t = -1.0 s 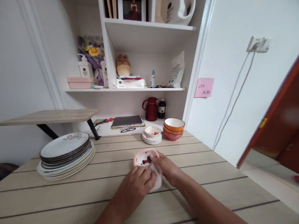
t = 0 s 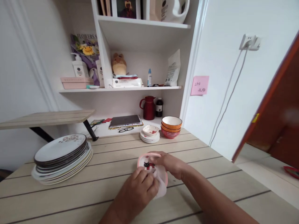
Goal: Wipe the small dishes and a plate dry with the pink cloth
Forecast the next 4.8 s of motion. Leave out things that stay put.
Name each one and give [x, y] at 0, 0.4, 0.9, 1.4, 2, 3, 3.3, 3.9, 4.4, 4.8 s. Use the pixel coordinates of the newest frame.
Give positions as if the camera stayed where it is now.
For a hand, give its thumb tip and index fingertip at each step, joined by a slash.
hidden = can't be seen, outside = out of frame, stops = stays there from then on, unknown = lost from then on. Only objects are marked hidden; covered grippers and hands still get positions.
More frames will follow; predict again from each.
small pink square dish with cat print: [152, 168] [139, 160] [152, 167] [141, 160] [149, 164] [137, 160] [139, 161] [133, 160] [144, 164] [151, 167]
pale pink cloth: [159, 185] [148, 174] [159, 187] [150, 175] [155, 182] [147, 174] [151, 178] [143, 171] [154, 183] [153, 187]
left hand: [154, 185]/[158, 181] [143, 175]/[147, 171] [151, 184]/[155, 183] [145, 177]/[148, 173] [148, 180]/[152, 178] [141, 174]/[146, 169] [146, 177]/[151, 173] [138, 171]/[142, 168] [149, 180]/[152, 178] [145, 179]/[148, 176]
right hand: [148, 158]/[145, 160] [145, 155]/[140, 153] [148, 159]/[146, 159] [144, 156]/[141, 152] [149, 162]/[146, 156] [143, 163]/[139, 156] [143, 162]/[140, 157] [144, 157]/[140, 155] [152, 164]/[147, 162] [157, 163]/[148, 153]

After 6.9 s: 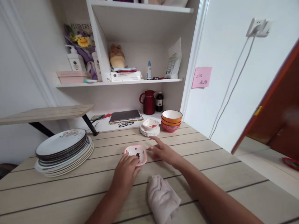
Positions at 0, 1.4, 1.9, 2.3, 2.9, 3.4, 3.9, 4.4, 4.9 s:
pale pink cloth: [162, 198] [139, 142] [145, 143] [145, 144] [140, 152] [142, 149] [152, 143] [151, 155] [152, 157]
left hand: [137, 166]/[142, 162] [135, 155]/[135, 151] [138, 157]/[138, 152] [137, 155]/[137, 151] [141, 159]/[140, 155] [142, 159]/[141, 155] [129, 150]/[130, 142] [126, 151]/[130, 144] [130, 157]/[127, 143]
right hand: [150, 147]/[149, 138] [142, 148]/[140, 142] [148, 147]/[143, 142] [148, 149]/[142, 140] [140, 158]/[132, 152] [141, 155]/[134, 148] [152, 140]/[148, 135] [147, 145]/[145, 148] [148, 152]/[149, 150]

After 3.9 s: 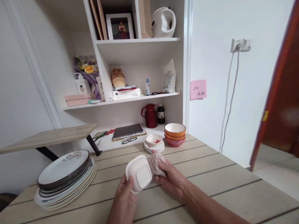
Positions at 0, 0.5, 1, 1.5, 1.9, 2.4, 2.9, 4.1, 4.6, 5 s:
small pink square dish with cat print: [139, 173] [138, 175] [141, 174] [146, 183] [139, 176] [141, 187] [144, 182] [143, 181] [143, 189] [143, 188]
pale pink cloth: [157, 164] [158, 179] [160, 181] [162, 192] [160, 159] [147, 181] [151, 166] [154, 164] [144, 180] [145, 181]
left hand: [133, 174]/[134, 163] [131, 175]/[135, 166] [135, 181]/[132, 164] [152, 198]/[151, 197] [137, 177]/[139, 179] [145, 183]/[145, 178] [142, 180]/[145, 175] [136, 176]/[138, 166] [146, 184]/[148, 175] [142, 179]/[144, 171]
right hand: [157, 161]/[153, 153] [152, 167]/[151, 170] [153, 176]/[155, 172] [154, 192]/[151, 185] [157, 160]/[156, 154] [146, 181]/[138, 178] [151, 170]/[143, 164] [153, 171]/[149, 160] [142, 190]/[134, 180] [144, 186]/[137, 177]

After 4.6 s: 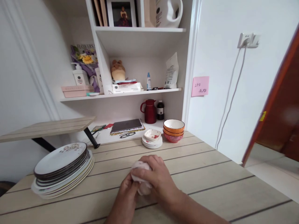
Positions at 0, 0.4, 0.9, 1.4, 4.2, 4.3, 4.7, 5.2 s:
small pink square dish with cat print: [141, 181] [140, 181] [137, 167] [140, 166] [137, 176] [137, 180] [139, 175] [139, 176]
pale pink cloth: [141, 173] [142, 174] [157, 155] [155, 163] [140, 175] [137, 178] [143, 172] [144, 171]
left hand: [144, 177]/[145, 168] [140, 172]/[142, 164] [126, 166]/[131, 158] [134, 170]/[140, 161] [143, 178]/[142, 170] [142, 177]/[141, 174] [144, 178]/[144, 168] [144, 176]/[143, 168]
right hand: [139, 182]/[131, 173] [141, 178]/[135, 170] [156, 154]/[153, 151] [157, 162]/[153, 159] [137, 182]/[131, 179] [131, 192]/[125, 191] [140, 176]/[134, 174] [142, 174]/[136, 169]

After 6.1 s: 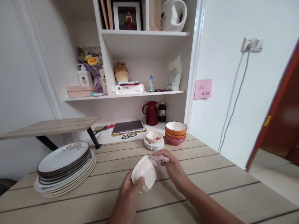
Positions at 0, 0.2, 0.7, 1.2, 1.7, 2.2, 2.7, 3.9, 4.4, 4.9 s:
small pink square dish with cat print: [144, 174] [140, 170] [156, 181] [153, 184] [142, 171] [143, 172] [143, 173] [140, 174] [139, 177] [138, 178]
pale pink cloth: [158, 159] [159, 154] [158, 152] [154, 156] [155, 159] [152, 161] [150, 161] [142, 172] [139, 176] [139, 177]
left hand: [144, 176]/[143, 165] [136, 170]/[136, 158] [159, 195]/[157, 177] [155, 187]/[159, 180] [142, 175]/[142, 163] [144, 174]/[145, 163] [146, 175]/[146, 167] [145, 176]/[144, 168] stops
right hand: [158, 161]/[153, 157] [162, 158]/[158, 150] [158, 154]/[155, 152] [156, 159]/[151, 155] [159, 160]/[150, 152] [152, 163]/[145, 156] [150, 165]/[143, 161] [143, 177]/[135, 172] [138, 184]/[131, 179] [139, 188]/[129, 183]

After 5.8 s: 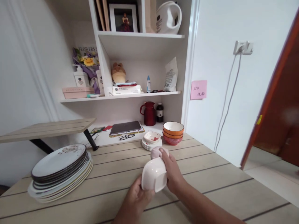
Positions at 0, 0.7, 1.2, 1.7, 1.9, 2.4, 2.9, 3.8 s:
small pink square dish with cat print: [155, 175] [144, 173] [137, 180] [135, 176] [141, 177] [140, 178] [145, 174] [145, 174]
pale pink cloth: [158, 153] [159, 152] [137, 181] [135, 178] [145, 163] [143, 169] [155, 156] [160, 152]
left hand: [154, 189]/[154, 173] [145, 178]/[145, 170] [146, 180]/[145, 172] [143, 179]/[140, 167] [143, 176]/[142, 165] [143, 177]/[142, 167] [144, 180]/[145, 168] [144, 179]/[145, 170]
right hand: [159, 149]/[157, 155] [159, 154]/[156, 148] [137, 188]/[129, 183] [133, 189]/[125, 188] [149, 166]/[141, 164] [145, 172]/[138, 173] [152, 156]/[149, 155] [158, 153]/[154, 149]

